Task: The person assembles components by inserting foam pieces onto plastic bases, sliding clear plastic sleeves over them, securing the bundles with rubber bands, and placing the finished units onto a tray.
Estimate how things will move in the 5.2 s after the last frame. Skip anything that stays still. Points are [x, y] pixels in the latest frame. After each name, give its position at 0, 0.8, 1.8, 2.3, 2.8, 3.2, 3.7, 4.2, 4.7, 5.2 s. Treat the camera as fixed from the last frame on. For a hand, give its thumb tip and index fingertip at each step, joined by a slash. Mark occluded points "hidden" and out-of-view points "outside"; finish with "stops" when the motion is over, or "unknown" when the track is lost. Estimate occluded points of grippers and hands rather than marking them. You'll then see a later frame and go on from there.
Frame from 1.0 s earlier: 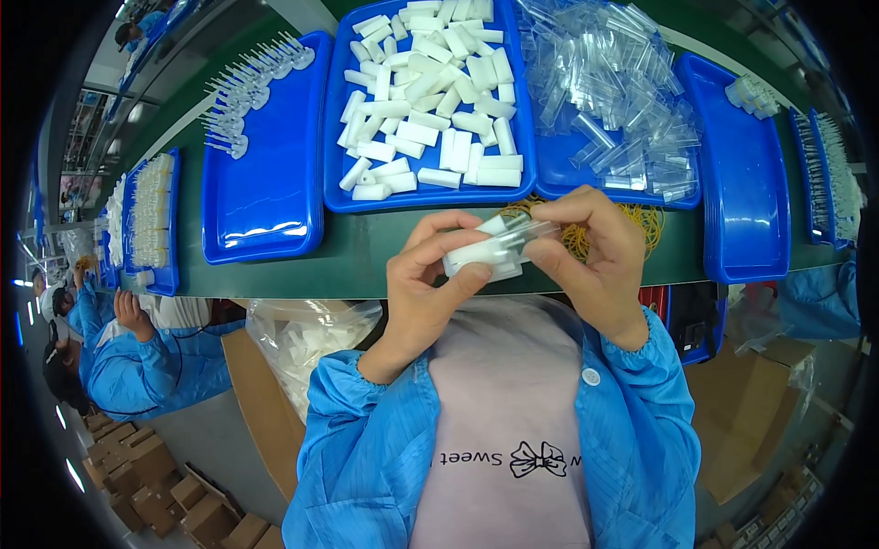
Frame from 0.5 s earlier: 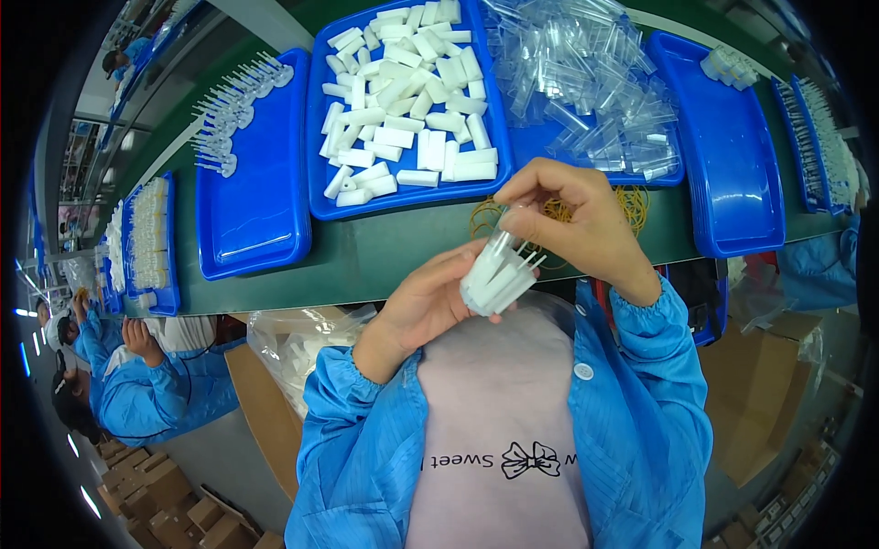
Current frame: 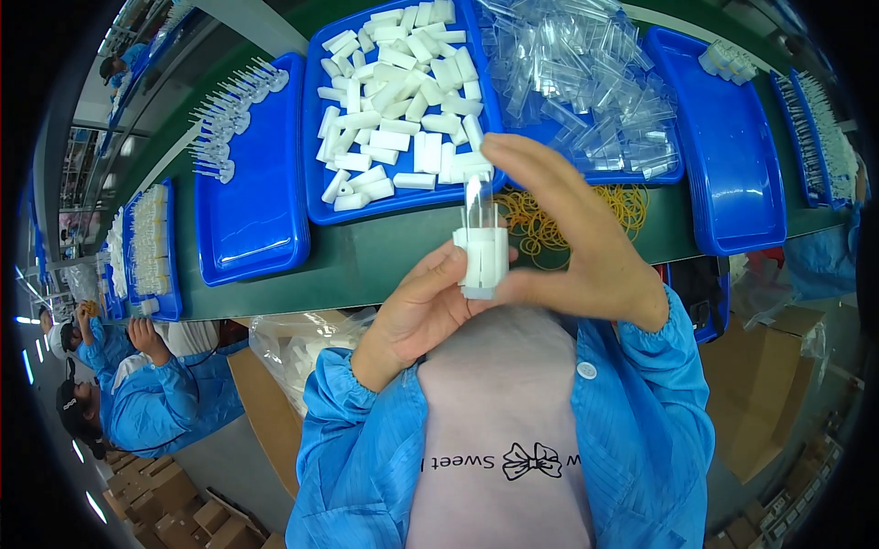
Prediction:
plastic pronged base with white foam pieces: [481, 261] [486, 266] [461, 249] [457, 259] [464, 276] [470, 270] [473, 274] [470, 278] [476, 279] [461, 272]
clear plastic sleeve: [479, 200] [481, 236] hidden hidden hidden hidden hidden hidden hidden hidden
clear plastic sleeve: hidden hidden hidden [525, 198] [506, 232] [513, 240] [516, 248] [506, 251] [517, 249] [510, 263]
left hand: [458, 245]/[498, 232] [451, 238]/[502, 236] [453, 263]/[442, 204] [446, 294]/[431, 226] [429, 302]/[443, 238] [450, 285]/[457, 238] [472, 310]/[468, 251] [462, 311]/[465, 253] [486, 307]/[479, 255] [476, 299]/[461, 266]
right hand: [500, 281]/[490, 155] [487, 297]/[455, 181] [560, 124]/[567, 106] [534, 205]/[525, 152] [518, 241]/[507, 195] [519, 261]/[510, 217] [522, 263]/[532, 229] [522, 260]/[529, 229] [525, 258]/[532, 226] [524, 235]/[541, 244]

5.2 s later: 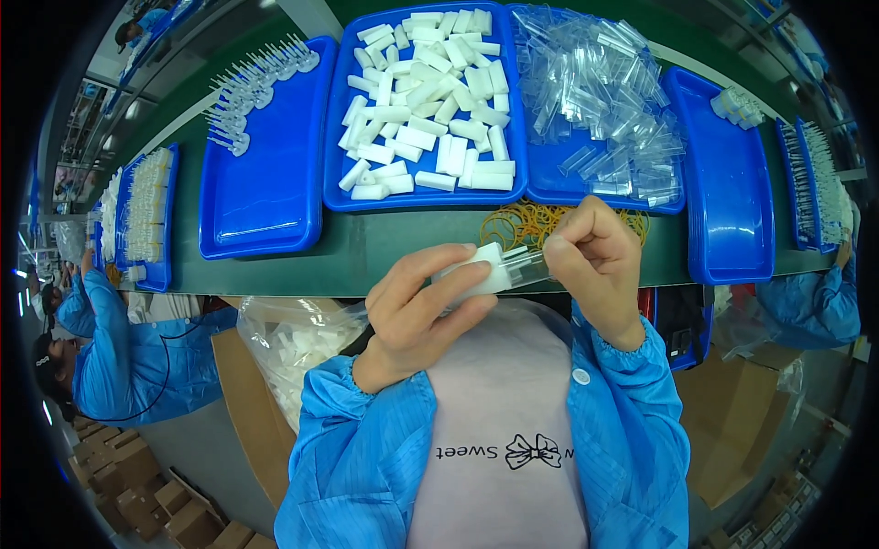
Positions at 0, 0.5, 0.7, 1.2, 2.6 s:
plastic pronged base with white foam pieces: [479, 272] [478, 276] [483, 270] [516, 252] [506, 259]
clear plastic sleeve: [527, 268] [522, 270] [520, 267] [553, 240] [521, 272]
left hand: [488, 300]/[482, 265] [490, 301]/[479, 262] [493, 297]/[466, 226] [477, 275]/[469, 224] [482, 307]/[463, 248]
right hand: [544, 243]/[558, 253] [531, 249]/[544, 251] [529, 250]/[541, 251] [565, 221]/[570, 223] [540, 274]/[555, 260]

